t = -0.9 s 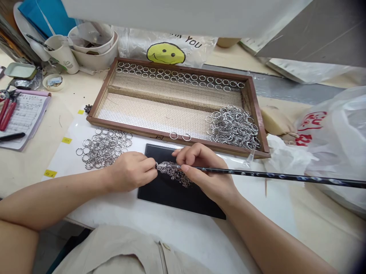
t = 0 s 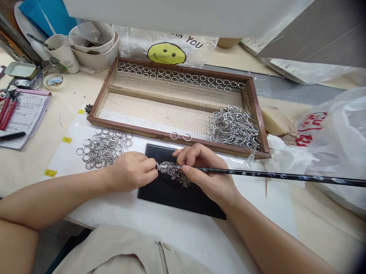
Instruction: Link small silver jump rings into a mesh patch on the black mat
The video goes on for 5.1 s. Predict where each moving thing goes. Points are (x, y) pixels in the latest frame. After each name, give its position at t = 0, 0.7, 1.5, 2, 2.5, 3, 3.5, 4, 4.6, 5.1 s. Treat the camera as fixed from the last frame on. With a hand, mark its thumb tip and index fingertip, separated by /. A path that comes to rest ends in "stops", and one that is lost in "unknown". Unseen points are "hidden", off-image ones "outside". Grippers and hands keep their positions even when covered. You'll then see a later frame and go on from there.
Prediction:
long black patterned picker pen: (266, 175) (265, 175) (264, 164) (264, 162) (265, 163) (277, 187) (230, 237) (224, 214) (219, 196) (187, 196)
silver ring: (157, 167) (157, 166) (157, 166) (157, 166) (158, 166) (158, 161) (157, 152) (156, 159) (154, 157) (153, 148)
left hand: (153, 169)/(148, 174) (153, 169)/(147, 174) (154, 168)/(147, 175) (154, 169)/(147, 174) (154, 168)/(147, 175) (154, 164)/(154, 168) (158, 157)/(153, 154) (158, 156)/(156, 156) (160, 152)/(155, 157) (160, 152)/(155, 158)
right hand: (181, 166)/(192, 169) (180, 167)/(192, 170) (181, 160)/(192, 165) (180, 159)/(190, 165) (182, 159)/(191, 166) (188, 152)/(192, 154) (197, 172)/(195, 173) unknown

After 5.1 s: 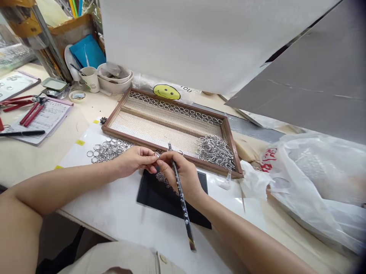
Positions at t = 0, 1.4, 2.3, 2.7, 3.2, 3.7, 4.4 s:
long black patterned picker pen: (181, 196) (273, 193) (256, 176) (249, 173) (243, 173) (242, 170) (239, 171)
silver ring: (157, 155) (156, 169) (165, 164) stops
left hand: (162, 159)/(157, 164) (159, 171)/(157, 174) (166, 162)/(165, 169) (168, 164)/(165, 170) stops
right hand: (159, 162)/(159, 164) (210, 175)/(205, 176) (196, 172)/(198, 175) (186, 170)/(191, 171) (184, 170)/(188, 173) (190, 166)/(193, 169) (193, 166)/(195, 168)

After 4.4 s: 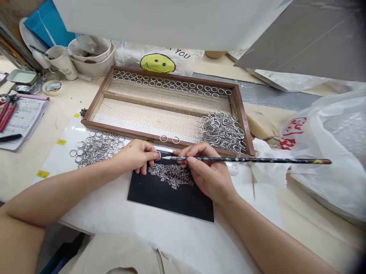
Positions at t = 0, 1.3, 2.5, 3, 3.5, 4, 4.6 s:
long black patterned picker pen: (245, 160) (247, 162) (246, 159) (246, 159) (247, 159) (251, 164) (251, 168)

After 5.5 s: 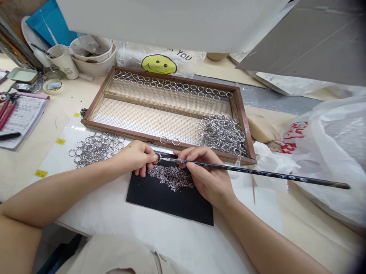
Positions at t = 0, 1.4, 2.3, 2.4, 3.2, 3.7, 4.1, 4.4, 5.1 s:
long black patterned picker pen: (253, 172) (252, 168) (252, 168) (252, 168) (251, 167) (251, 166) (252, 165) (261, 165) (258, 163)

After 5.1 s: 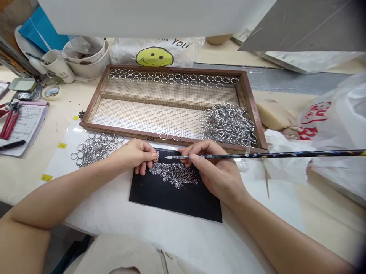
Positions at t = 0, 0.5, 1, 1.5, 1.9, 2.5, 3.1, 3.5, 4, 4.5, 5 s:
long black patterned picker pen: (266, 155) (267, 155) (263, 168) (263, 168) (267, 164) (266, 161) (265, 161) (265, 161) (268, 159) (269, 162) (259, 160)
right hand: (191, 154)/(192, 158) (188, 154)/(190, 158) (182, 162)/(189, 165) (178, 164)/(185, 166) (185, 159)/(191, 162) (185, 157)/(190, 159) (185, 157)/(190, 159) (185, 157)/(190, 159) (182, 161)/(188, 164) (181, 161)/(186, 165) (187, 156)/(194, 158)

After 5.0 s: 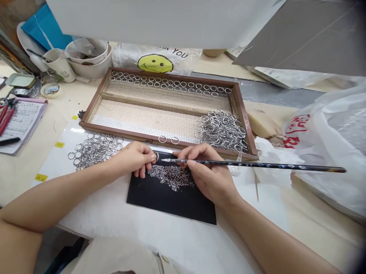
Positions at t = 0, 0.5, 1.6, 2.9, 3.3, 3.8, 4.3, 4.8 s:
long black patterned picker pen: (252, 164) (251, 166) (253, 167) (259, 166) (255, 167) (252, 171) (253, 172) (262, 172)
right hand: (185, 159)/(192, 161) (184, 160)/(189, 161) (182, 160)/(187, 162) (181, 164)/(185, 168) (185, 161)/(190, 163) stops

